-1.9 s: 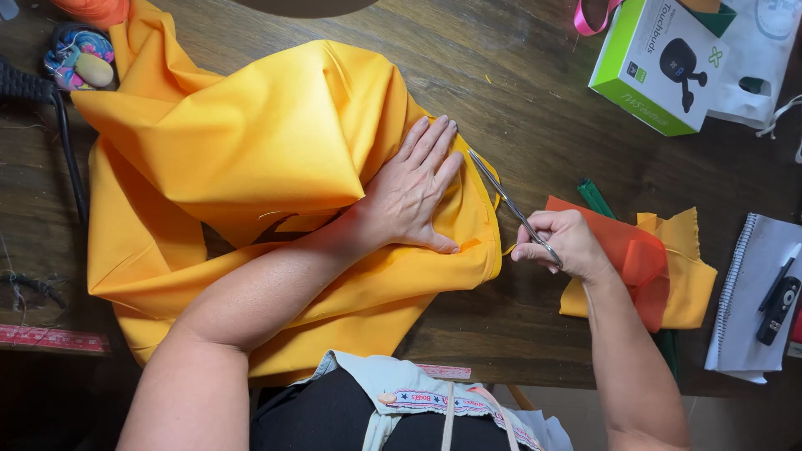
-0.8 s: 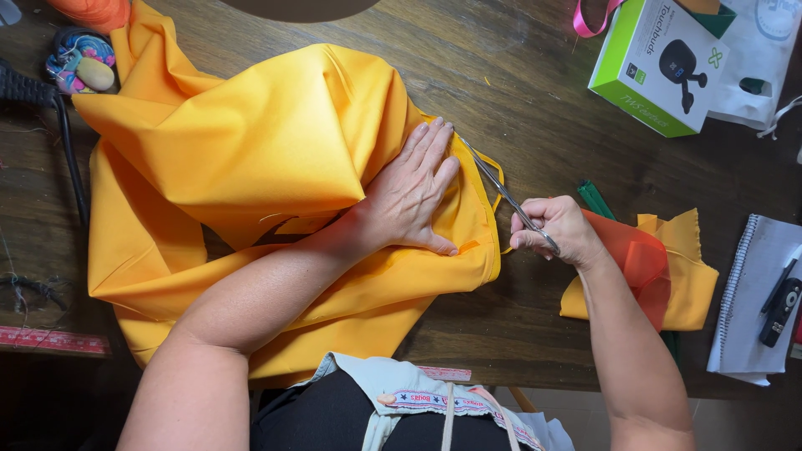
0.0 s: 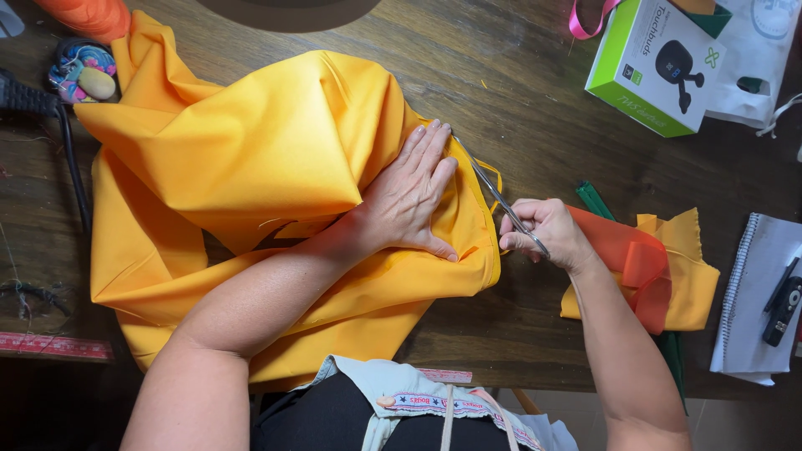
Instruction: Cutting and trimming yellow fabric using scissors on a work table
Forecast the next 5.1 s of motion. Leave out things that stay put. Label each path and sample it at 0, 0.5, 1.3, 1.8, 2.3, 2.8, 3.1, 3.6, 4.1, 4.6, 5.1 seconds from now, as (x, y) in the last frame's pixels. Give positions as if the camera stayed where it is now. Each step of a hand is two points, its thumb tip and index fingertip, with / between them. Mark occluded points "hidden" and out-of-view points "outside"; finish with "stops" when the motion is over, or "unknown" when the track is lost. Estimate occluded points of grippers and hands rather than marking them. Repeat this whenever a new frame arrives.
large yellow fabric garment: (269, 197) (270, 196) (313, 263) (330, 372) outside (301, 420) (308, 299) (334, 293) (336, 280) (335, 272) (308, 238)
metal scissors: (501, 200) (513, 199) (479, 95) (607, 221) outside (558, 345) (510, 243) (574, 258) (578, 242) (545, 207) (543, 242)
left hand: (453, 266)/(448, 169) (453, 263)/(444, 172) (279, 169)/(285, 158) (498, 343)/(535, 287) (446, 383)/(369, 359) (384, 221)/(368, 195) (450, 186)/(463, 176) (489, 265)/(485, 246) (482, 221)/(473, 218) (486, 194)/(478, 180) (464, 271)/(484, 241)
right hand: (498, 247)/(505, 238) (511, 247)/(520, 236) (442, 152)/(464, 132) (515, 285)/(553, 274) outside (479, 379)/(512, 384) (464, 259)/(481, 262) (506, 257)/(533, 271) (514, 251)/(537, 262) (495, 235)/(513, 239) (502, 280)/(525, 266)

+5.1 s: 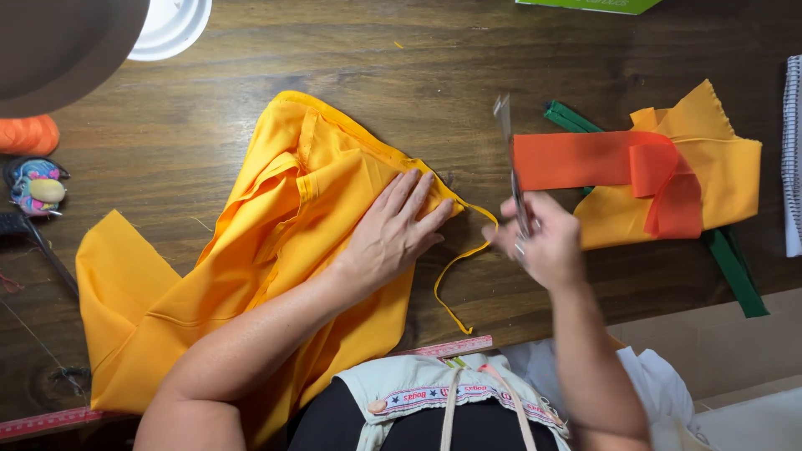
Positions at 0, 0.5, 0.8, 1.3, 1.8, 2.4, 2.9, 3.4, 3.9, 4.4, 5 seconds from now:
large yellow fabric garment: (276, 257) (266, 264) (262, 266) stops
metal scissors: (515, 182) (516, 268) (495, 241) (493, 239) (494, 235) (498, 236) (489, 229) (491, 228) (488, 223) (491, 220) (490, 216)
left hand: (443, 237)/(449, 202) (435, 216)/(446, 211) (436, 215)/(448, 212) (438, 218)/(449, 213) (443, 220)/(447, 214) (438, 223)/(441, 215) (440, 232)/(449, 222) (441, 233)/(449, 222) (443, 232)/(451, 222) (444, 238)/(452, 228) (437, 221)/(438, 214)
right hand: (485, 234)/(505, 213) (520, 312)/(515, 300) (501, 284)/(497, 276) (491, 282)/(494, 272) (496, 277)/(501, 274) (498, 280)/(510, 277) (493, 271)/(494, 261) (495, 270)/(498, 260) (489, 265)/(499, 259) (493, 266)/(500, 251) (493, 262)/(504, 250)

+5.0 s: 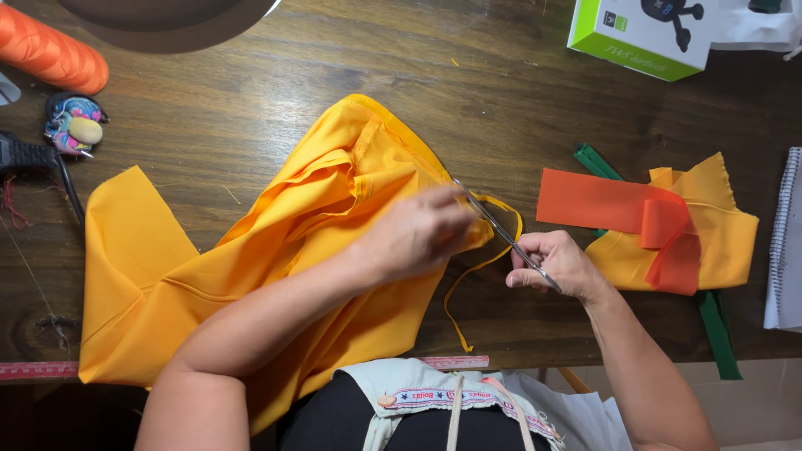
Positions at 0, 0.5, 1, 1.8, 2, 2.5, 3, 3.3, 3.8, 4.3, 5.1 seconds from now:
large yellow fabric garment: (291, 253) (308, 268) (308, 270) (312, 274) (312, 274) (311, 276) (310, 276) (309, 277) (302, 278) stops
metal scissors: (509, 239) (519, 241) (523, 240) (512, 228) (511, 225) (511, 214) (516, 225) (517, 223) (527, 229) (530, 224) (521, 221)
left hand: (468, 234)/(470, 228) (429, 170)/(441, 159) (452, 176)/(441, 165) (453, 142)/(445, 158) (450, 141)/(442, 156) (449, 144)/(443, 161) (450, 151)/(442, 166) (451, 151)/(442, 166) (432, 150)/(429, 157) (438, 155)/(436, 153) (436, 109)/(414, 143)
right hand: (505, 285)/(517, 275) (519, 299)/(527, 279) (525, 302)/(530, 279) (500, 278)/(532, 249) (491, 266)/(524, 238) (500, 268)/(529, 236) (508, 285)/(527, 250) (512, 279)/(533, 250) (525, 276)/(550, 254) (519, 269)/(545, 246) (510, 281)/(530, 258)

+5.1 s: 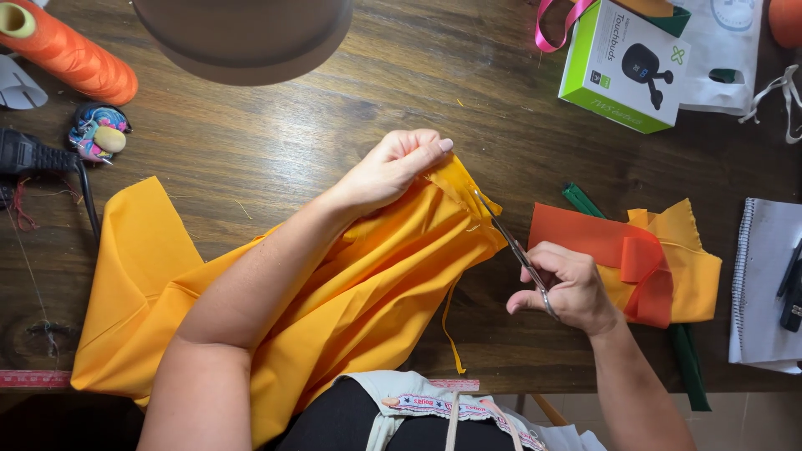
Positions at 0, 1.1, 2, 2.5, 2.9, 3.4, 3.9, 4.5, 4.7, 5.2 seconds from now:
metal scissors: (518, 248) (504, 222) (505, 218) (506, 219) (506, 221) (512, 229) (520, 231) (509, 225) (501, 217) (502, 213)
left hand: (450, 142)/(428, 171) (462, 185)/(433, 178) (465, 186)/(436, 183) (446, 156)/(442, 166) (451, 159)/(446, 175) (455, 172)/(446, 181) (436, 167)/(430, 181) (458, 193)/(425, 180) (455, 192)/(425, 181) (459, 195)/(434, 183)
right hand: (506, 305)/(525, 283) (491, 257)/(524, 237) (480, 252)/(524, 228) (487, 255)/(526, 233) (488, 255)/(524, 236) (502, 259)/(533, 247) (511, 271)/(535, 257) (492, 275)/(523, 247) (484, 269)/(517, 239) (485, 256)/(518, 237)

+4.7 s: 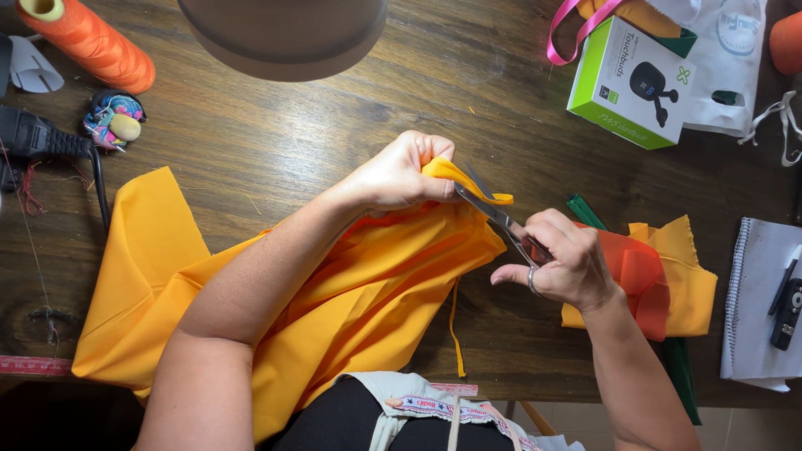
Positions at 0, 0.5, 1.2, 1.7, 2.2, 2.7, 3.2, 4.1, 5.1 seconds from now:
metal scissors: (509, 224) (509, 220) (513, 222) (523, 228) (522, 227) (517, 230) (515, 231) (516, 233) (521, 237)
left hand: (466, 197)/(437, 185) (469, 200)/(445, 187) (467, 204)/(446, 191) (438, 164)/(404, 159) (445, 153)/(448, 150) (453, 140)/(439, 164) (455, 148)/(439, 170) (443, 160)/(444, 180) (441, 165)/(442, 182)
right hand: (490, 275)/(524, 246) (491, 262)/(524, 244) (500, 261)/(532, 244) (513, 268)/(537, 248) (513, 281)/(533, 263) (510, 299)/(524, 263) (495, 274)/(524, 251) (498, 290)/(520, 251) (510, 277)/(538, 257)

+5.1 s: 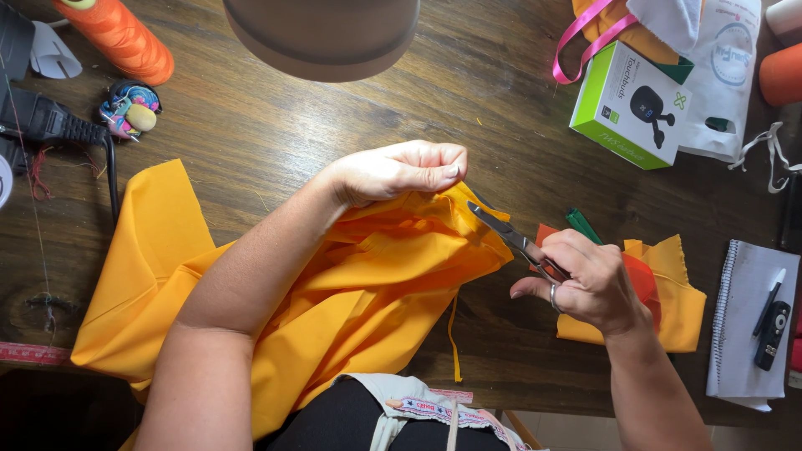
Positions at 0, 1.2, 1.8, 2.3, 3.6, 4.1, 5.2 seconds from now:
metal scissors: (524, 246) (520, 236) (496, 207) (503, 215) (506, 227) (543, 276) (514, 272)
white desk lamp: (322, 35) (322, 35) (322, 35) (322, 35) (411, 33) (394, 31) (394, 31)
left hand: (452, 172)/(451, 189) (469, 215)/(419, 183) (452, 183)/(426, 172) (453, 193)/(427, 169) (354, 57)/outside (390, 201)/(365, 185) (436, 166)/(433, 168)
right hand: (511, 284)/(539, 266) (507, 281)/(536, 254) (480, 248)/(507, 224) (495, 249)/(522, 235) (492, 271)/(517, 245) (521, 333)/(539, 315) (497, 320)/(512, 307)

